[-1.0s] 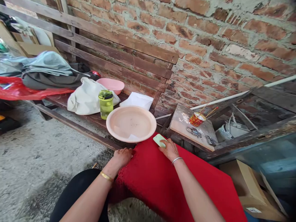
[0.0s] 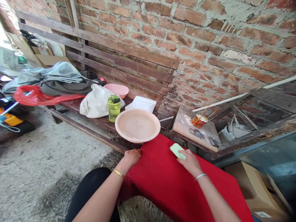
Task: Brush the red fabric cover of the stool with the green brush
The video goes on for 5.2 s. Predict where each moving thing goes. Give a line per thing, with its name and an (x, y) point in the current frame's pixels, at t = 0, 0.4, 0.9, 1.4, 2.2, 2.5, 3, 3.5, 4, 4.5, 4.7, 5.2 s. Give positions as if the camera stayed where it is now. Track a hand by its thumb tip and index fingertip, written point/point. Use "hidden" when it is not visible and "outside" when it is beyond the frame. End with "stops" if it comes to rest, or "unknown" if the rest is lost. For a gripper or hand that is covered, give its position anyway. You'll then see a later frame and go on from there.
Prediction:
light green scrub brush: (179, 151) (164, 151) (180, 169) (200, 193) (198, 199) (225, 212) (212, 199) (202, 202) (203, 207) (209, 218) outside outside
right hand: (180, 159)/(178, 153) (167, 161)/(165, 152) unknown

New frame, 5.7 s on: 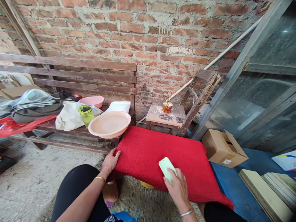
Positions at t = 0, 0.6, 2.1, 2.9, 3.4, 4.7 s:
light green scrub brush: (168, 170) (160, 166) (182, 161) (184, 161) (188, 162) (188, 161)
right hand: (168, 177)/(168, 170) (160, 174)/(160, 166) (179, 165)/(181, 160) (180, 164)/(183, 161) (182, 164)/(186, 161) (182, 164)/(186, 161)

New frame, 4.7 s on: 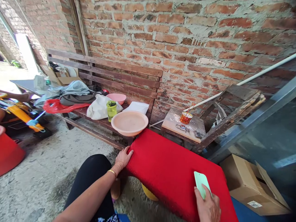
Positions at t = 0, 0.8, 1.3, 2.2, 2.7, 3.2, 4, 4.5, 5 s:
light green scrub brush: (203, 185) (179, 176) (189, 179) (162, 163) (162, 157) (161, 152) (159, 157) (153, 161) (143, 163)
right hand: (196, 186)/(200, 184) (176, 182)/(180, 178) (184, 183)/(187, 179) (159, 167)/(162, 164) unknown

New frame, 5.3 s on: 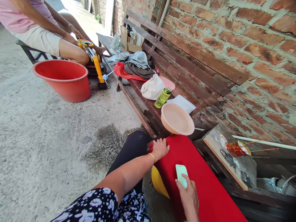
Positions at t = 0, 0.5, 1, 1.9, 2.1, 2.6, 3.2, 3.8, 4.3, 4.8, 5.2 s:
light green scrub brush: (182, 176) (188, 186) (191, 195) (195, 209) (198, 202) (196, 189) (203, 188) (204, 183) (198, 170) (192, 160) (198, 163)
right hand: (178, 178)/(181, 174) (186, 191)/(186, 183) (190, 203)/(190, 191) outside/(192, 203) (197, 210)/(197, 198) (193, 190)/(195, 186) (199, 187)/(201, 185) (199, 180)/(202, 179) (195, 171)/(196, 168) (190, 163)/(192, 160) (195, 164)/(198, 163)

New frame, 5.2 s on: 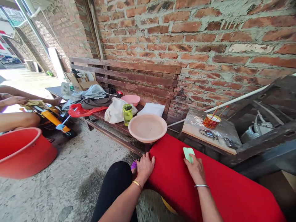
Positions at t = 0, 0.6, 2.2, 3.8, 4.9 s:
light green scrub brush: (189, 155) (189, 151) hidden (229, 182) (185, 147)

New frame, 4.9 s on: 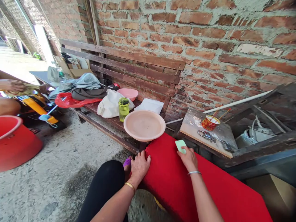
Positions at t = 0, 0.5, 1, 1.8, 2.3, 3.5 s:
light green scrub brush: (181, 147) (212, 165) (187, 160) (231, 193) (176, 161) (231, 204)
right hand: (179, 151)/(181, 148) (209, 165)/(210, 165) (185, 165)/(186, 161) (223, 191)/(224, 187) (177, 171)/(176, 163) (231, 211)/(230, 204)

